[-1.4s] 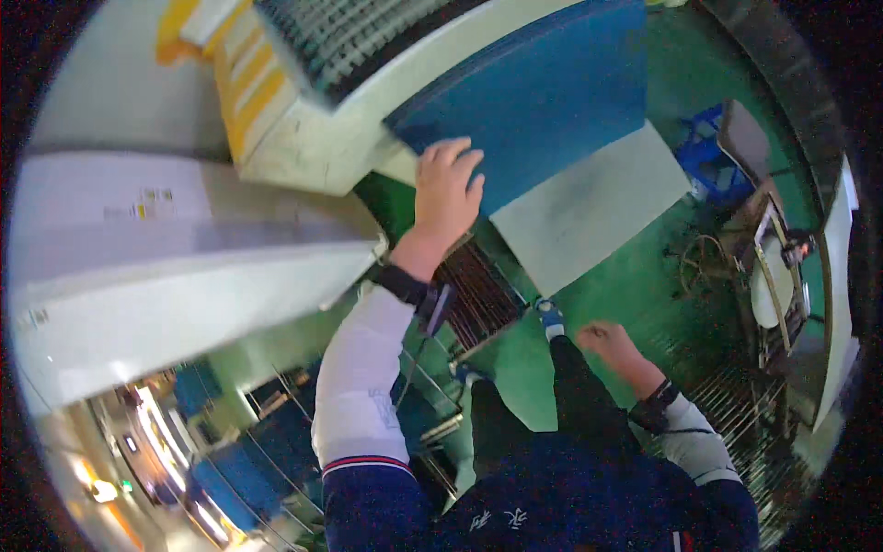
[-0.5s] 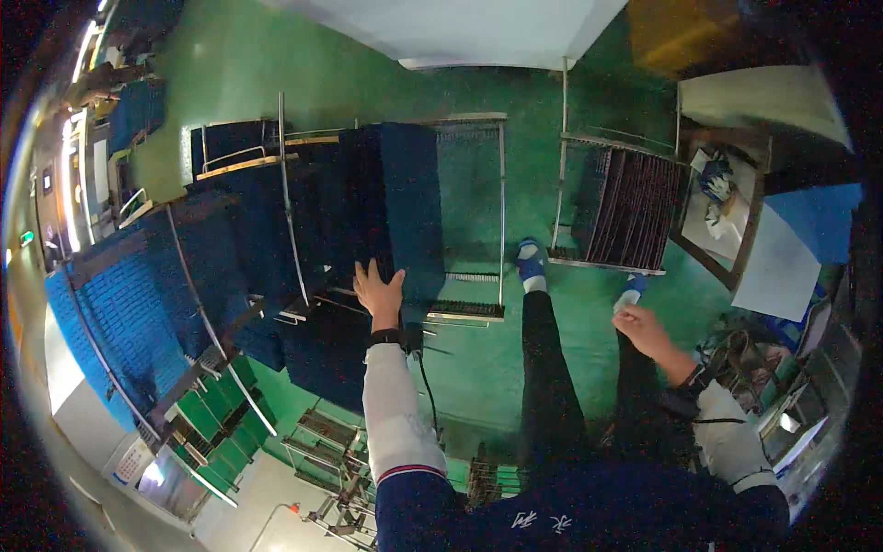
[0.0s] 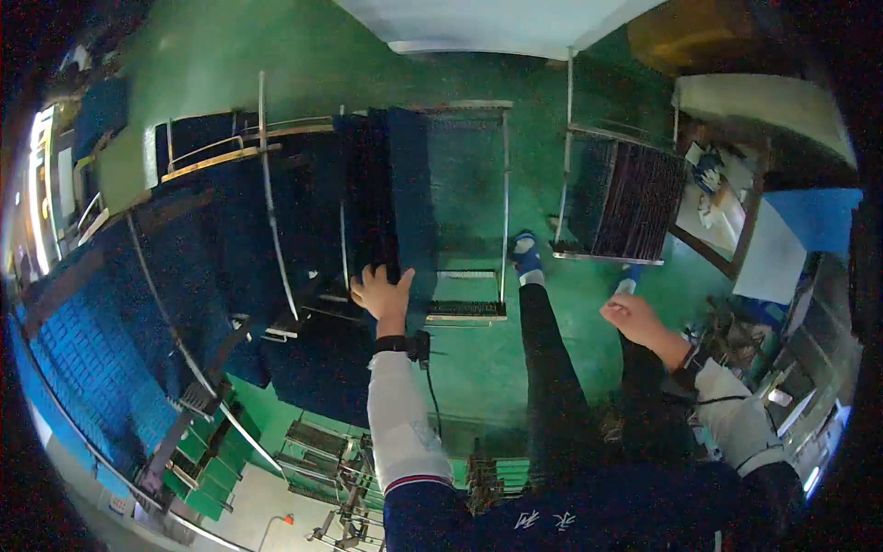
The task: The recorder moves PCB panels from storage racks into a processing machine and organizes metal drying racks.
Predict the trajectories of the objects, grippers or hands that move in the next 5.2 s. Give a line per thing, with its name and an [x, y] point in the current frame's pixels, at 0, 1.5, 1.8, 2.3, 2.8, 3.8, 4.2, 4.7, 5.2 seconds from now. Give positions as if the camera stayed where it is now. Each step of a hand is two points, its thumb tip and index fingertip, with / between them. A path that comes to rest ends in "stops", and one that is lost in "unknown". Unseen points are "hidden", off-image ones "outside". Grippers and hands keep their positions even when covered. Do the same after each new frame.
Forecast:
stack of large blue PCB panels: [386, 200] [598, 225] [759, 236] [808, 206] [813, 191] [802, 204] stops
left hand: [404, 276]/[376, 269] [616, 445]/[586, 476] [808, 378]/[816, 377] [847, 264]/[852, 249] unknown
right hand: [604, 313]/[608, 314] [666, 332]/[663, 329] [728, 347]/[721, 345] [754, 359]/[747, 360] [745, 354]/[739, 353] [710, 275]/[708, 274] [650, 223]/[656, 227] [639, 220]/[642, 223] [647, 216]/[652, 226]

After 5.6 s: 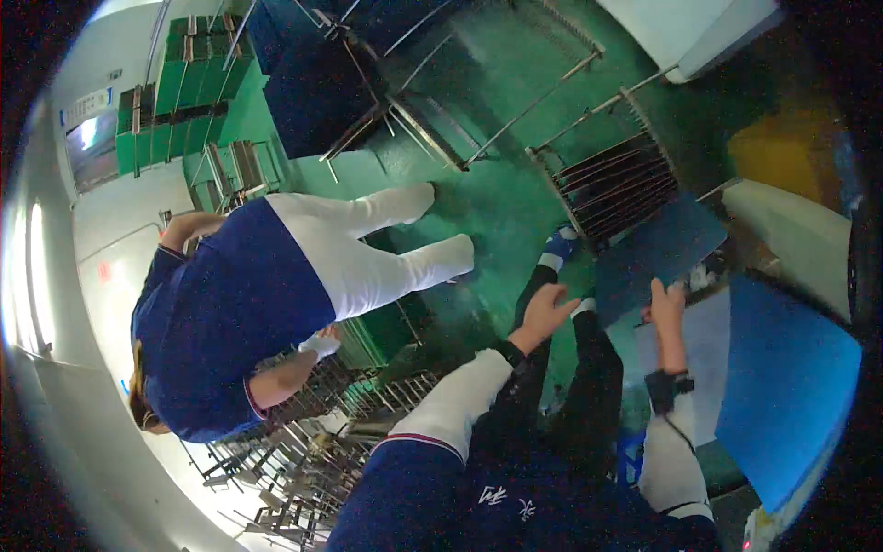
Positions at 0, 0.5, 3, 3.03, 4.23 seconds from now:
blue PCB panel: [660, 255] [762, 441] hidden hidden hidden
left hand: [573, 305]/[565, 295] [605, 312]/[612, 290] unknown
right hand: [654, 282]/[652, 295] [690, 451]/[682, 429] unknown

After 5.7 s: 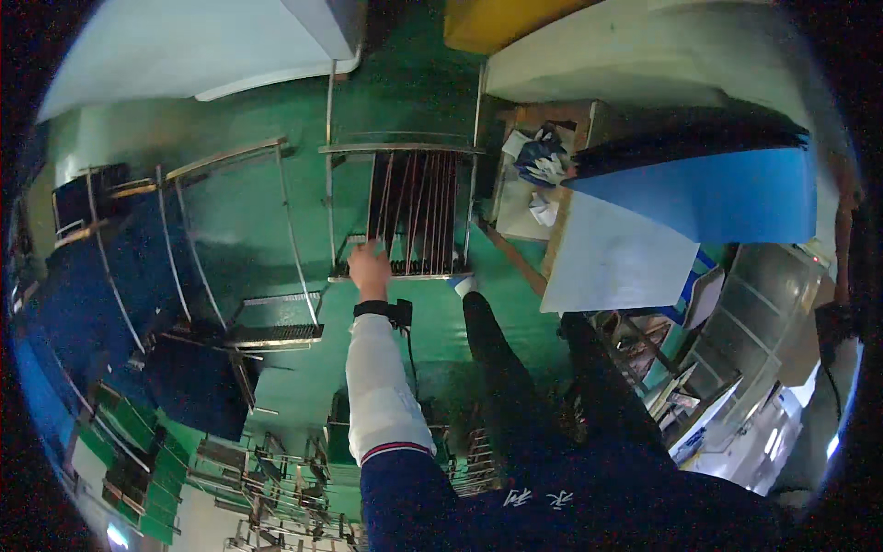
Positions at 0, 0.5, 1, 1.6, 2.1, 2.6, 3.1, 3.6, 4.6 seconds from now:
blue PCB panel: [378, 207] [379, 195] [373, 194] [565, 509] [844, 324] [837, 217] [841, 196] [842, 183] hidden
left hand: [379, 256]/[372, 242] [379, 239]/[376, 236] [370, 250]/[363, 250] outside [822, 401]/[825, 379] unknown

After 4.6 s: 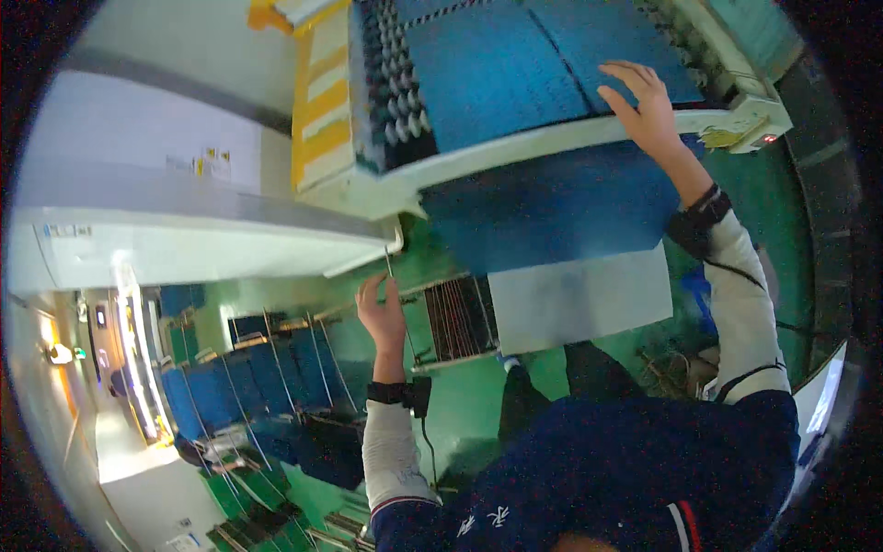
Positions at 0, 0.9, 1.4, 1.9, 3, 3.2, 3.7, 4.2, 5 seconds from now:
blue PCB panel: hidden [427, 328] [433, 314] [421, 318] [481, 287] [545, 228] [544, 171] [546, 160] [655, 131]
blue PCB panel: hidden hidden hidden hidden hidden hidden hidden [540, 211] [533, 171]
left hand: [392, 284]/[387, 278] [431, 361]/[429, 358] [449, 340]/[444, 335] [434, 346]/[430, 348] [391, 337]/[387, 322] [440, 257]/[436, 238] [443, 212]/[444, 193] [451, 248]/[455, 251] [424, 242]/[439, 241]
right hand: [601, 95]/[604, 71] [410, 170]/[416, 166] unknown

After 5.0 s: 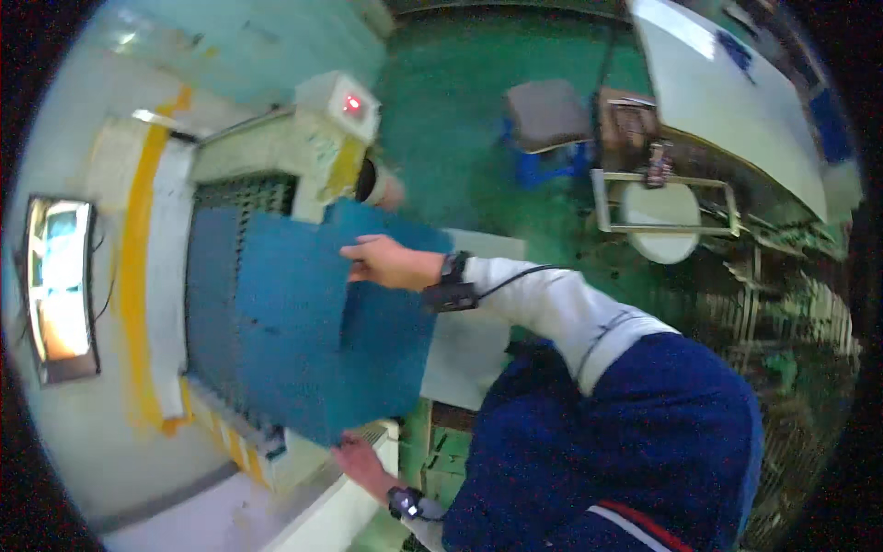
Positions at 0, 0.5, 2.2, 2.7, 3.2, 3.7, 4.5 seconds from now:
blue PCB panel: [292, 273] [284, 268] [259, 264] [254, 256] [253, 254] [232, 261] [232, 261]
blue PCB panel: [297, 379] [277, 379] [259, 371] [250, 355] [249, 351] [223, 348] [223, 348]
left hand: [331, 449]/[336, 440] [327, 439]/[328, 430] [299, 428]/[299, 417] [288, 420]/[294, 409] [283, 418]/[289, 407] [355, 440]/[351, 429] [474, 449]/[474, 447]
right hand: [342, 253]/[347, 254] [335, 256]/[340, 260] [299, 253]/[301, 257] [291, 242]/[291, 250] [299, 250]/[302, 258] [370, 317]/[375, 324] [510, 399]/[518, 399]

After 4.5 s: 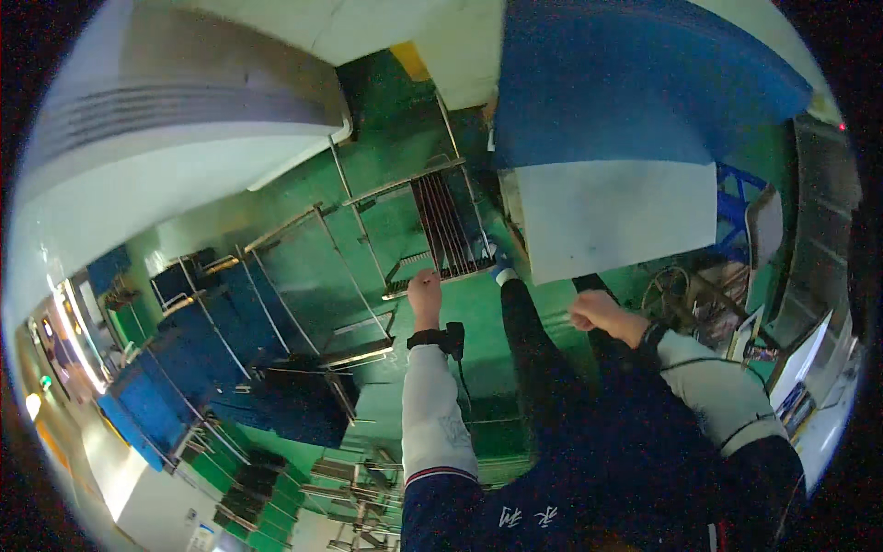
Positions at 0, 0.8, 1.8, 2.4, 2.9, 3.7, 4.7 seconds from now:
blue PCB panel: [421, 228] [430, 210] [416, 290] [628, 196] [739, 76] [793, 73] hidden
blue PCB panel: hidden hidden hidden hidden [691, 7] [697, 51] outside
left hand: [432, 272]/[431, 267] [445, 246]/[440, 236] [412, 324]/[405, 321] [532, 358]/[524, 356] [685, 103]/[660, 84] [640, 211]/[634, 186] [704, 108]/[690, 89]
right hand: [575, 305]/[576, 313] [585, 328]/[587, 333] [557, 312]/[561, 311] [717, 311]/[677, 289] [803, 204]/[780, 174] [830, 183]/[816, 163] unknown

